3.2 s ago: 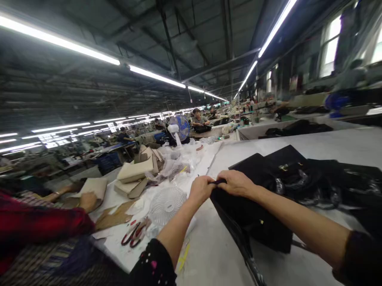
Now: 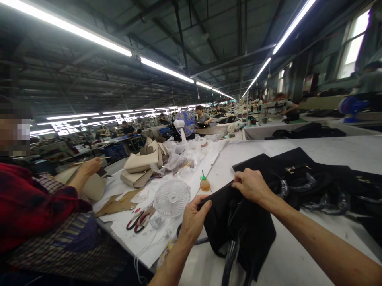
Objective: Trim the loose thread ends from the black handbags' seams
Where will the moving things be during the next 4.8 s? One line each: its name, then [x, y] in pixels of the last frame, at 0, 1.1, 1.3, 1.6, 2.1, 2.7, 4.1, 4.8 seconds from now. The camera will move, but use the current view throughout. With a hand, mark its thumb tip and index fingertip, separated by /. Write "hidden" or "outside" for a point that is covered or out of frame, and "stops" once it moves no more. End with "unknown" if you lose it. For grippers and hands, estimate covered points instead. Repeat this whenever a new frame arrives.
black handbag: [240, 226] [240, 226] [240, 225] [242, 227] [241, 221] [239, 223] [232, 220] [232, 214]
left hand: [210, 202]/[211, 199] [208, 203]/[210, 202] [207, 200]/[210, 202] [223, 195]/[221, 195] [222, 194]/[220, 198] [236, 187]/[232, 188] [236, 188]/[237, 187] [229, 176]/[224, 182]

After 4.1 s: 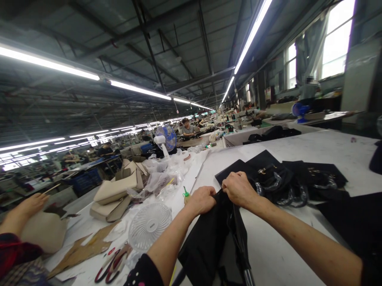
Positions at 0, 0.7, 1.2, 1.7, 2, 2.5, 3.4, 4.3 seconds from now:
black handbag: [214, 238] [213, 232] [221, 229] [224, 226] [226, 223] [228, 223] [225, 218] [225, 218]
left hand: [214, 202]/[216, 200] [206, 191]/[203, 197] [207, 202]/[217, 192] [216, 193]/[215, 194] [213, 189]/[213, 191] [214, 185]/[212, 188] [206, 190]/[208, 191] [203, 186]/[201, 188]
right hand: [226, 189]/[226, 192] [233, 201]/[232, 193] [255, 226]/[250, 222] [239, 209]/[239, 198] [235, 195]/[235, 193] [236, 189]/[234, 189] [220, 185]/[222, 186] [219, 187]/[222, 190]

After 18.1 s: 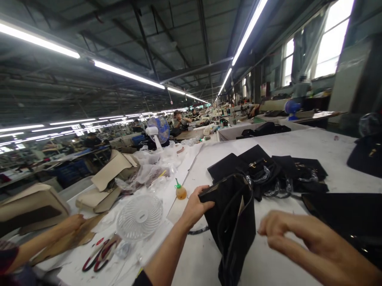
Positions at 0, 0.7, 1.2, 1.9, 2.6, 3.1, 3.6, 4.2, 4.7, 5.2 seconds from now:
black handbag: [232, 218] [232, 228] [232, 228] [235, 225] [237, 220] [236, 221] [238, 227] [250, 231] [247, 229] [246, 230]
left hand: [213, 204]/[211, 189] [212, 199]/[212, 195] [214, 197]/[215, 197] [214, 191]/[214, 194] [213, 190]/[214, 194] [221, 191]/[222, 190] [231, 188]/[225, 195] [226, 191]/[223, 198] [234, 187]/[229, 190] [231, 185]/[229, 190]

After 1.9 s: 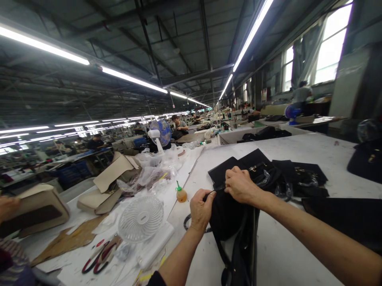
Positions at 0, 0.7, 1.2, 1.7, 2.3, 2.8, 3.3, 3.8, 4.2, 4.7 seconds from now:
black handbag: [234, 226] [237, 222] [235, 223] [238, 229] [249, 232] [246, 231] [245, 232] [240, 222] [246, 221] [246, 214]
left hand: [214, 193]/[215, 195] [214, 192]/[214, 195] [221, 193]/[222, 192] [230, 190]/[225, 197] [226, 193]/[223, 200] [234, 189]/[229, 192] [231, 187]/[229, 192] [204, 183]/[203, 184] [224, 191]/[226, 181] [225, 182]/[224, 182]
right hand: [225, 189]/[229, 191] [235, 182]/[239, 186] [234, 182]/[237, 183] [235, 187]/[239, 188] [241, 184]/[243, 185] [241, 182]/[242, 182] [236, 184]/[233, 180] [260, 218]/[256, 186] [266, 206]/[264, 185] [264, 193]/[260, 184]

